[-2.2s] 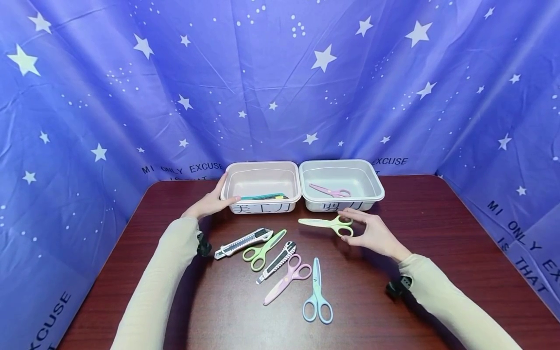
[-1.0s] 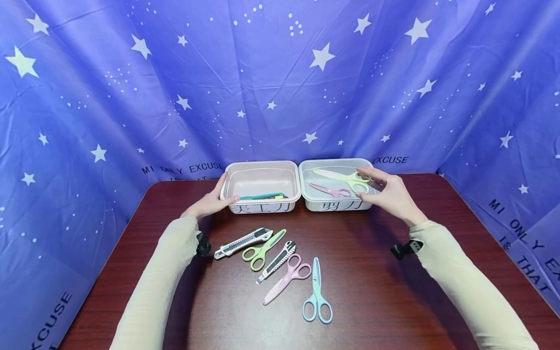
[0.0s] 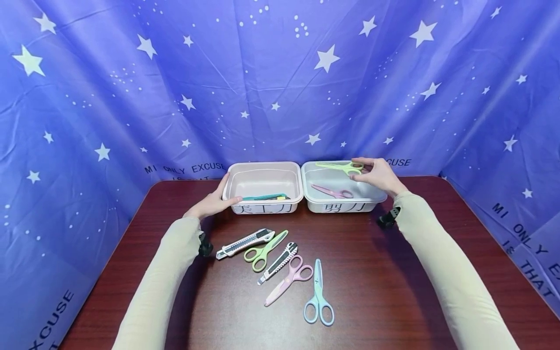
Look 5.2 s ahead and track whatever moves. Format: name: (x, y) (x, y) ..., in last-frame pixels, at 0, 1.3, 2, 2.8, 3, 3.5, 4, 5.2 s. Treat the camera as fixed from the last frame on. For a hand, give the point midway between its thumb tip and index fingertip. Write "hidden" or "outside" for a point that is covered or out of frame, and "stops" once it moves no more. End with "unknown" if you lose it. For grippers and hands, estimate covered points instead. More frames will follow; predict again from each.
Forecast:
light green scissors: (341, 167) (338, 185) stops
light blue scissors: (318, 296) (318, 296) (318, 296) (318, 296) (318, 296) (318, 296) (318, 296) (317, 281)
right hand: (355, 168) (355, 178) (348, 189) (337, 210) (335, 218) (326, 244) (320, 269) (328, 273)

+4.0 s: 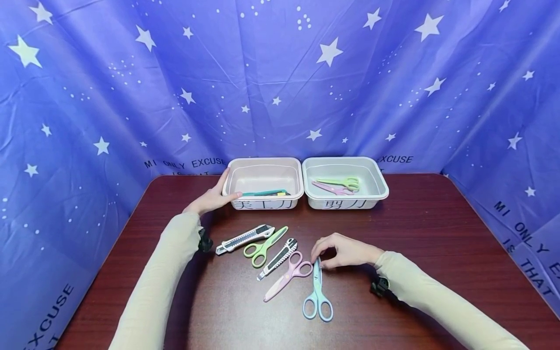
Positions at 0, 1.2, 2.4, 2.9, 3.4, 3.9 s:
light blue scissors: (318, 291) (317, 278) (324, 270) (331, 254) (339, 237) (347, 223)
right hand: (320, 266) (328, 270) (338, 262) (345, 250) (354, 235) (362, 222)

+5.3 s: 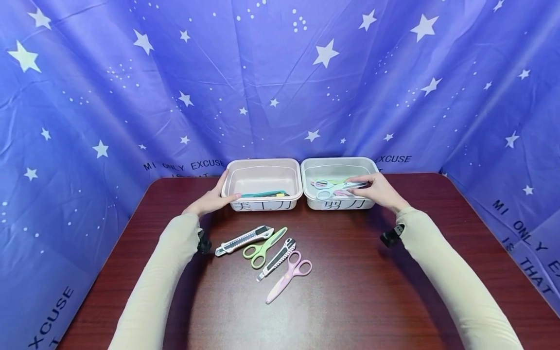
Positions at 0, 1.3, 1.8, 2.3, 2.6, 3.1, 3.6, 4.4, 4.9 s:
light blue scissors: (339, 188) (324, 193) stops
right hand: (353, 187) (349, 181) (343, 185) (331, 198) (325, 206) (316, 226) (309, 243) (304, 262) (307, 263)

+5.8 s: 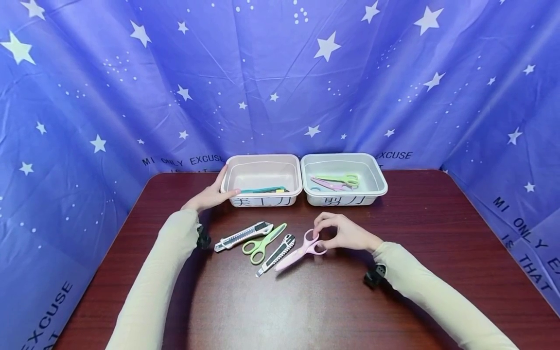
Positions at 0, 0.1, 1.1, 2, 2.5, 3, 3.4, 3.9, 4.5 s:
pink scissors: (302, 251) (305, 247) (326, 224) (339, 192) (339, 184) (340, 187) stops
right hand: (321, 243) (323, 241) (346, 218) (361, 187) (361, 180) (358, 181) (356, 180) (345, 183) (328, 196)

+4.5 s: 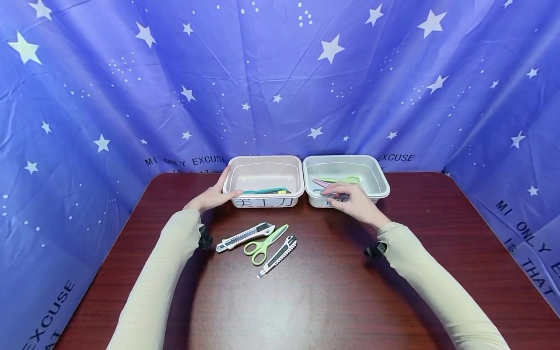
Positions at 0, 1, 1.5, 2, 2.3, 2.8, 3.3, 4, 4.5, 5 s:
white and black utility knife: (278, 257) (278, 257) (278, 257) (279, 256) (279, 256) (281, 253) (283, 246) (287, 236) (288, 228) (288, 216)
right hand: (330, 197) (300, 221) (289, 239) (288, 249) (288, 251) (290, 249) (293, 243) (300, 234) (299, 225) (299, 214)

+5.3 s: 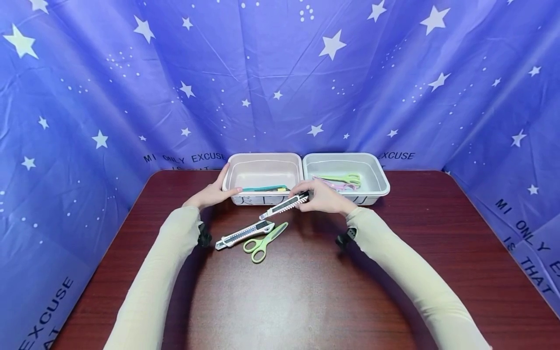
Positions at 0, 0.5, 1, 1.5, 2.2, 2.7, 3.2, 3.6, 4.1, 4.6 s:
white and black utility knife: (285, 205) (283, 190) (276, 183) (269, 175) (260, 177) stops
right hand: (298, 203) (293, 189) (286, 181) (281, 173) (267, 179) (270, 170) (271, 177) (271, 183) (272, 200) (281, 218)

